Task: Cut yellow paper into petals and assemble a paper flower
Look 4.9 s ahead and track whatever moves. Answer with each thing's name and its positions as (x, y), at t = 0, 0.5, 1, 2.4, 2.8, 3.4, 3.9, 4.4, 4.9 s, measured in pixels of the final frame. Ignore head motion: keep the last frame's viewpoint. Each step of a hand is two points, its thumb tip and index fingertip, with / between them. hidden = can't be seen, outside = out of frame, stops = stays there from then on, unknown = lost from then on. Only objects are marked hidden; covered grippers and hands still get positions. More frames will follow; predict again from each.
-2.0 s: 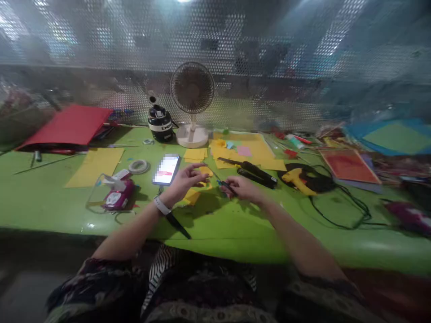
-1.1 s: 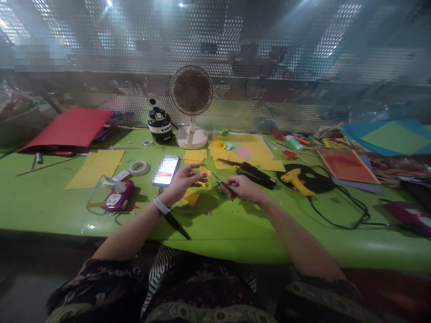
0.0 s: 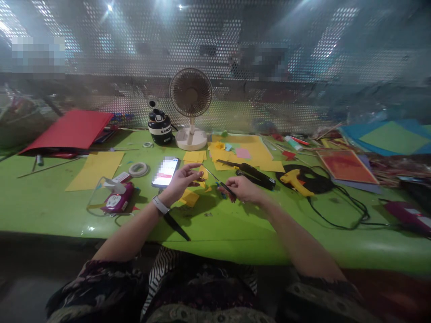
yellow paper petals: (203, 173) (202, 173) (202, 173) (204, 176) (203, 172) (190, 165) (198, 169) (204, 173) (204, 175)
left hand: (202, 173)/(200, 167) (202, 173)/(200, 167) (202, 172)/(200, 167) (203, 173)/(196, 170) (203, 174)/(199, 170) (196, 165)/(192, 166) (197, 168)/(193, 167) (206, 176)/(206, 175) (206, 177)/(206, 175)
right hand: (215, 190)/(227, 193) (215, 190)/(227, 193) (216, 191)/(228, 193) (210, 180)/(211, 186) (206, 177)/(209, 176) (205, 182)/(204, 181) (207, 178)/(211, 178) (207, 177)/(208, 179) (208, 180)/(206, 182)

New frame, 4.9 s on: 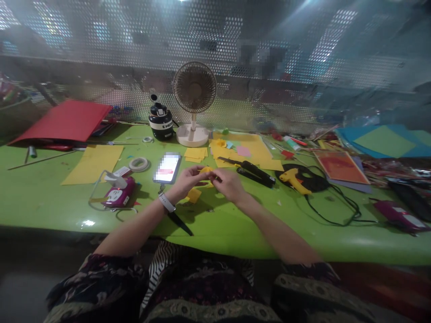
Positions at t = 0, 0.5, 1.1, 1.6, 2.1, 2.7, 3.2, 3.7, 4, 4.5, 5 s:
black stapler: (256, 174) (256, 174) (256, 174) (256, 174) (256, 174) (256, 174) (256, 174) (256, 174) (253, 173) (249, 171) (229, 201)
left hand: (210, 173)/(209, 172) (207, 171)/(207, 171) (209, 172)/(208, 167) (208, 171)/(205, 173) (209, 172)/(206, 172) (209, 172)/(206, 173) (207, 173)/(204, 175) (207, 173)/(202, 175) (209, 176)/(203, 178) (209, 181)/(203, 182) (205, 175)/(199, 177)
right hand: (210, 177)/(208, 179) (210, 177)/(204, 175) (209, 172)/(217, 169) (208, 173)/(218, 177) (209, 170)/(218, 176) (209, 171)/(219, 176) (209, 171)/(219, 176) (209, 173)/(218, 176) (226, 162)/(231, 165) (248, 174)/(248, 166) (228, 205)/(221, 195)

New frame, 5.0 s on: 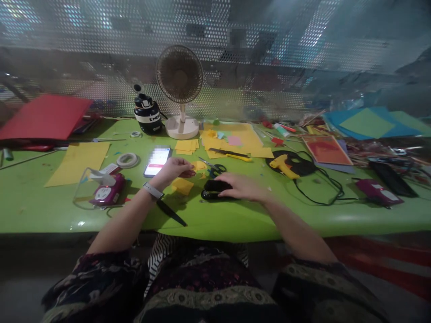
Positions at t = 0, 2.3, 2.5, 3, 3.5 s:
yellow paper petals: (199, 166) (201, 179) stops
left hand: (196, 166)/(191, 169) (205, 185)/(201, 185) stops
right hand: (220, 195)/(213, 185) (191, 163)/(197, 166) (191, 163)/(197, 168) stops

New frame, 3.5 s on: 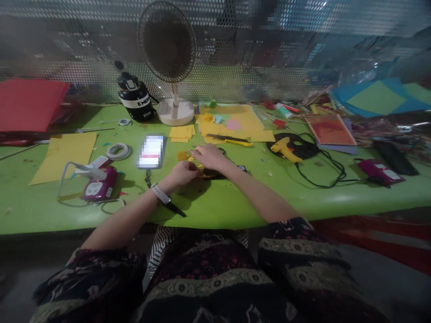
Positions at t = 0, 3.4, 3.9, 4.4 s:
left hand: (204, 174)/(198, 174) (225, 147)/(219, 156) (220, 154)/(219, 159) (200, 141)/(204, 132)

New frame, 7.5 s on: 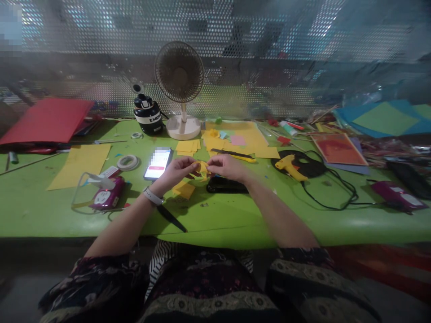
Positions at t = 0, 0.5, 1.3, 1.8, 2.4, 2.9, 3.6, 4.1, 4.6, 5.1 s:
left hand: (200, 165)/(197, 168) (201, 169)/(204, 162) (203, 174)/(202, 160) (202, 173)/(203, 155) (198, 167)/(197, 158) (200, 171)/(199, 163) (195, 165)/(197, 163) stops
right hand: (206, 170)/(206, 171) (204, 172)/(198, 164) (203, 168)/(195, 162) (201, 161)/(198, 162) (205, 163)/(203, 163) (204, 160)/(206, 162) (202, 166)/(203, 164) stops

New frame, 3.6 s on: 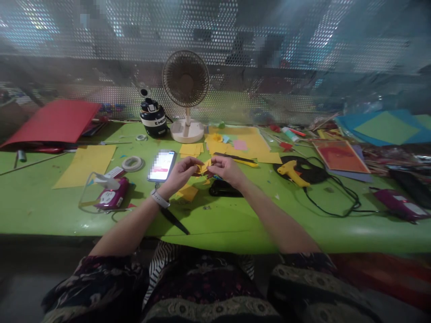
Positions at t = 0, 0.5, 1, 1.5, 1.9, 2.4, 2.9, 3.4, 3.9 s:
yellow paper petals: (205, 168) (205, 168) (205, 168) (205, 167) (205, 166) (205, 167) (204, 165) (201, 166) (197, 163)
right hand: (205, 169)/(206, 168) (206, 168)/(206, 168) (207, 168)/(207, 167) (205, 166)/(207, 165) (207, 166)/(207, 165) (207, 167)/(207, 166) (207, 166)/(208, 153) (206, 166)/(201, 163) (202, 174)/(197, 163)

